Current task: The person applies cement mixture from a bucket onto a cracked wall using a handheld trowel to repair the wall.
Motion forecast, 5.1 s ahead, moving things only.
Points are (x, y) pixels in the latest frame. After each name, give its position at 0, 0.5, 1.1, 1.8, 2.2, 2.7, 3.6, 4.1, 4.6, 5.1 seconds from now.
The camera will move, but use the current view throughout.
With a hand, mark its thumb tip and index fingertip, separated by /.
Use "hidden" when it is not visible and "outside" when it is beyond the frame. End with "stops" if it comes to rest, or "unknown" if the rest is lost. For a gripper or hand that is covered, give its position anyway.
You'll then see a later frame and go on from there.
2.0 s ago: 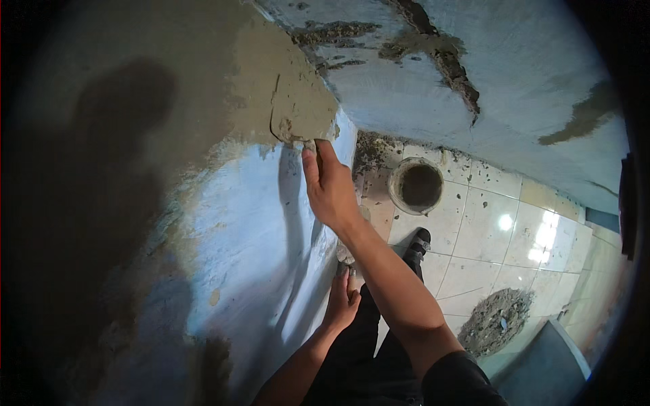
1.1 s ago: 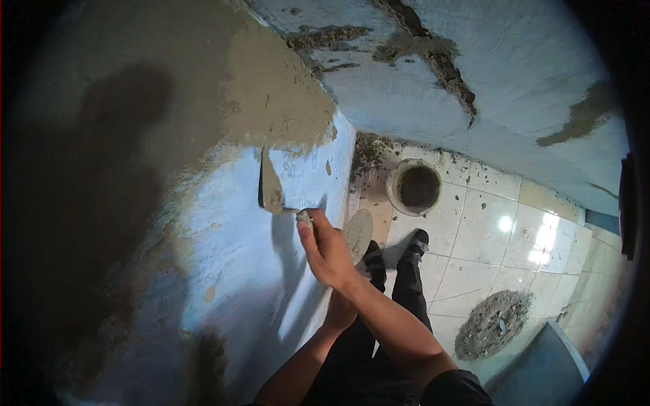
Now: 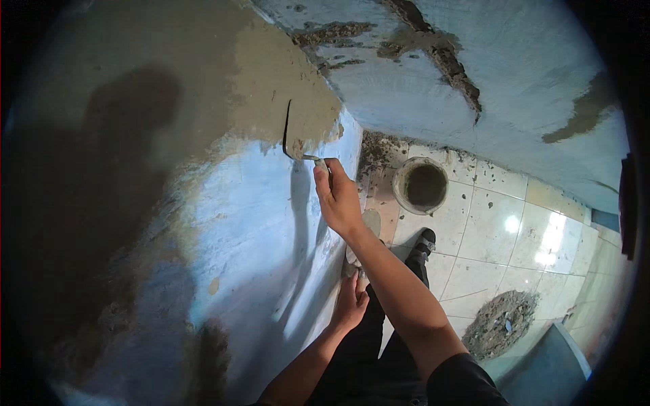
pointed trowel with wooden handle: (300, 147) (302, 121) (303, 127) (268, 147) (277, 129) (274, 152) (401, 197) (386, 196) (361, 120) (336, 115)
oval trowel with wooden handle: (357, 249) (358, 250) (360, 249) (366, 199) (370, 193) (367, 198) (352, 199) (352, 202) (351, 213) (356, 228)
left hand: (364, 294)/(358, 273) (366, 293)/(357, 271) (367, 293)/(358, 271) (374, 265)/(372, 252) (365, 265)/(359, 248) (366, 270)/(361, 250) (360, 265)/(349, 235) (354, 273)/(346, 241) (355, 285)/(348, 257) (360, 287)/(352, 265)
right hand: (320, 172)/(322, 176) (324, 146)/(324, 153) (320, 150)/(322, 155) (294, 174)/(301, 174) (301, 150)/(308, 151) (305, 167)/(313, 166) (426, 231)/(429, 214) (418, 225)/(411, 210) (387, 167)/(385, 143) (360, 136)/(349, 138)

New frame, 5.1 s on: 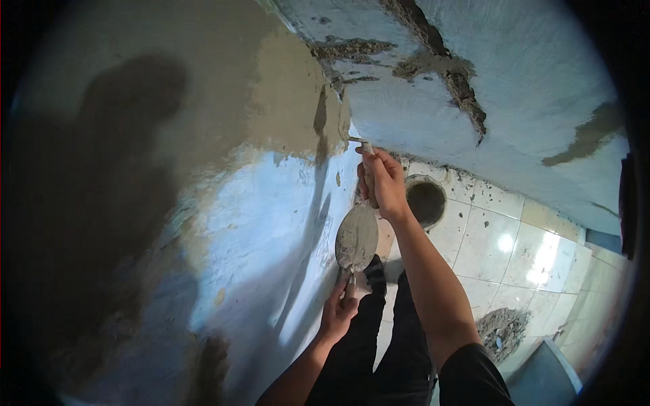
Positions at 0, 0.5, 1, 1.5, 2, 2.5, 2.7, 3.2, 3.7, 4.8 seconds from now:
pointed trowel with wooden handle: (344, 130) (323, 108) (334, 123) (316, 138) (311, 119) (310, 105) (317, 78) (311, 61) (323, 62) (441, 131)
oval trowel with wooden handle: (355, 243) (354, 243) (357, 243) (357, 240) (378, 214) (385, 187) (384, 186) (396, 182) (397, 182) (399, 177)
left hand: (356, 300)/(350, 279) (356, 297)/(348, 277) (359, 296)/(351, 276) (359, 292)/(354, 274) (379, 258)/(373, 239) (383, 211)/(382, 200) (379, 211)/(379, 201) (391, 204)/(390, 192) (393, 202)/(391, 196) (394, 202)/(390, 186)
right hand: (367, 153)/(356, 154) (346, 132)/(336, 134) (354, 144)/(346, 151) (341, 156)/(340, 154) (337, 130)/(338, 130) (335, 118)/(341, 115) (340, 92)/(345, 92) (338, 71)/(344, 79) (350, 71)/(357, 76) (466, 152)/(474, 148)

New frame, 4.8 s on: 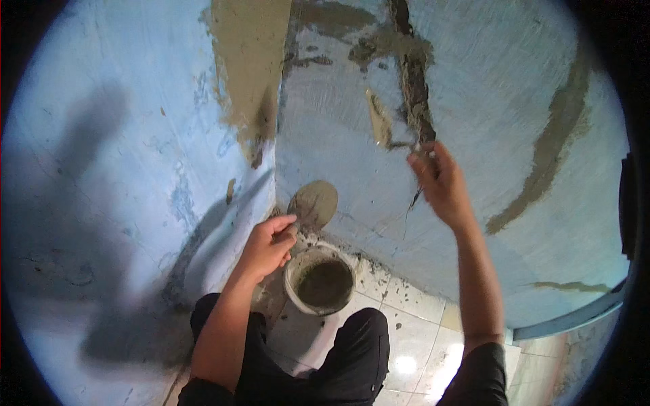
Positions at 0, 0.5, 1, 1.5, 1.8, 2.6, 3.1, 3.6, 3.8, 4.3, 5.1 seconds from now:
pointed trowel with wooden handle: (384, 132) (336, 225) (353, 249) (334, 214) (331, 251) (287, 282) (280, 245) (269, 232) (277, 237) (346, 285) (311, 247)
oval trowel with wooden handle: (310, 208) (315, 215) (309, 211) (308, 211) (292, 199) (285, 202) (277, 201) (266, 197) (271, 202) (305, 212) (293, 205)
left hand: (294, 239)/(295, 220) (284, 250)/(289, 229) (277, 247)/(280, 227) (277, 245)/(280, 224) (265, 237)/(266, 216) (272, 235)/(266, 217) (264, 239)/(257, 218) (251, 230)/(245, 211) (255, 234)/(251, 215) (289, 239)/(285, 218) (275, 241)/(270, 216)
right hand: (411, 160)/(420, 163) (350, 237)/(339, 247) (362, 260)/(350, 268) (353, 241)/(356, 231) (345, 272)/(349, 265) (288, 291)/(285, 297) (276, 250)/(278, 254) (265, 238)/(267, 243) (273, 250)/(272, 254) (341, 307)/(348, 296) (299, 249)/(301, 251)

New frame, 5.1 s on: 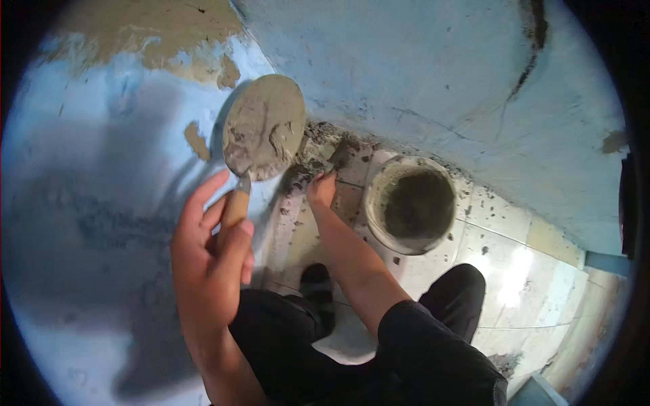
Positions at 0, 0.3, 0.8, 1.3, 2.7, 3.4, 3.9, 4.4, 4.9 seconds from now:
pointed trowel with wooden handle: (336, 162) (290, 165) (293, 170) (335, 166) (341, 139) (292, 32) hidden hidden hidden
oval trowel with wooden handle: (261, 135) (212, 142) (238, 138) (278, 136) (335, 113) (291, 148) (261, 140) (259, 135) (258, 133)
left hand: (246, 225)/(226, 175) (199, 227)/(179, 187) (229, 223)/(210, 178) (267, 216)/(250, 168) (325, 223)/(328, 169) (326, 207)/(306, 172) (285, 176)/(276, 159) (288, 167)/(284, 154) (288, 169)/(290, 159)
right hand: (321, 169)/(324, 172) (281, 178)/(291, 177) (293, 188)/(298, 182) (370, 201)/(371, 186) (356, 161)/(335, 177) (347, 83)/(301, 114) outside outside outside

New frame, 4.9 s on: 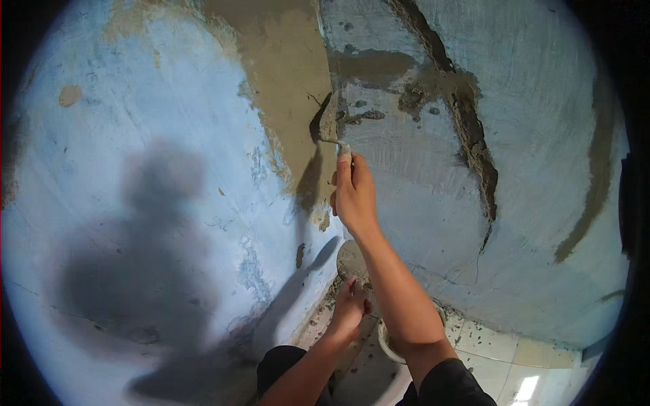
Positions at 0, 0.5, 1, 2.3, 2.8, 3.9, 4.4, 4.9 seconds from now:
pointed trowel with wooden handle: (329, 130) (314, 169) (298, 182) (327, 123) (317, 195) (313, 132) (288, 152) (289, 132)
oval trowel with wooden handle: (351, 263) (346, 283) hidden (362, 266) (356, 277) hidden (370, 262) (354, 271)
left hand: (363, 288)/(364, 283) (363, 284)/(369, 284) (364, 287)/(369, 285) (368, 286)/(366, 282) (371, 295)/(368, 283) (385, 289)/(389, 287) (382, 293)/(386, 286) (371, 289)/(374, 283)
right hand: (341, 157)/(338, 160) (326, 200)/(325, 195) (321, 210)/(324, 197) (339, 158)/(342, 153) (336, 219)/(341, 206) (319, 166)/(322, 177) (317, 185)/(320, 182) (310, 161)/(314, 162)

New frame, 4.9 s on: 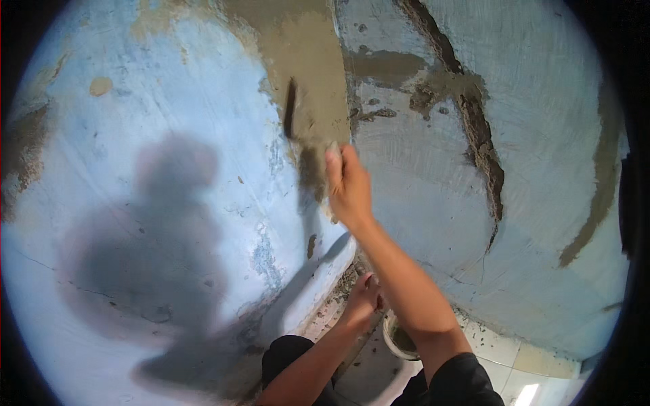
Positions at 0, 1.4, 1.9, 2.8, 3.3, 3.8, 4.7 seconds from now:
pointed trowel with wooden handle: (307, 128) (312, 144) (319, 129) (343, 121) (341, 145) (310, 164) (326, 100)
oval trowel with wooden handle: (364, 264) (365, 269) (365, 262) (373, 258) (372, 258) (379, 248) (363, 259)
right hand: (325, 156)/(329, 157) (328, 169)/(334, 173) (332, 156)/(337, 158) (355, 143)/(357, 152) (355, 166)/(354, 177) (328, 184)/(333, 186) (336, 123)/(335, 139)

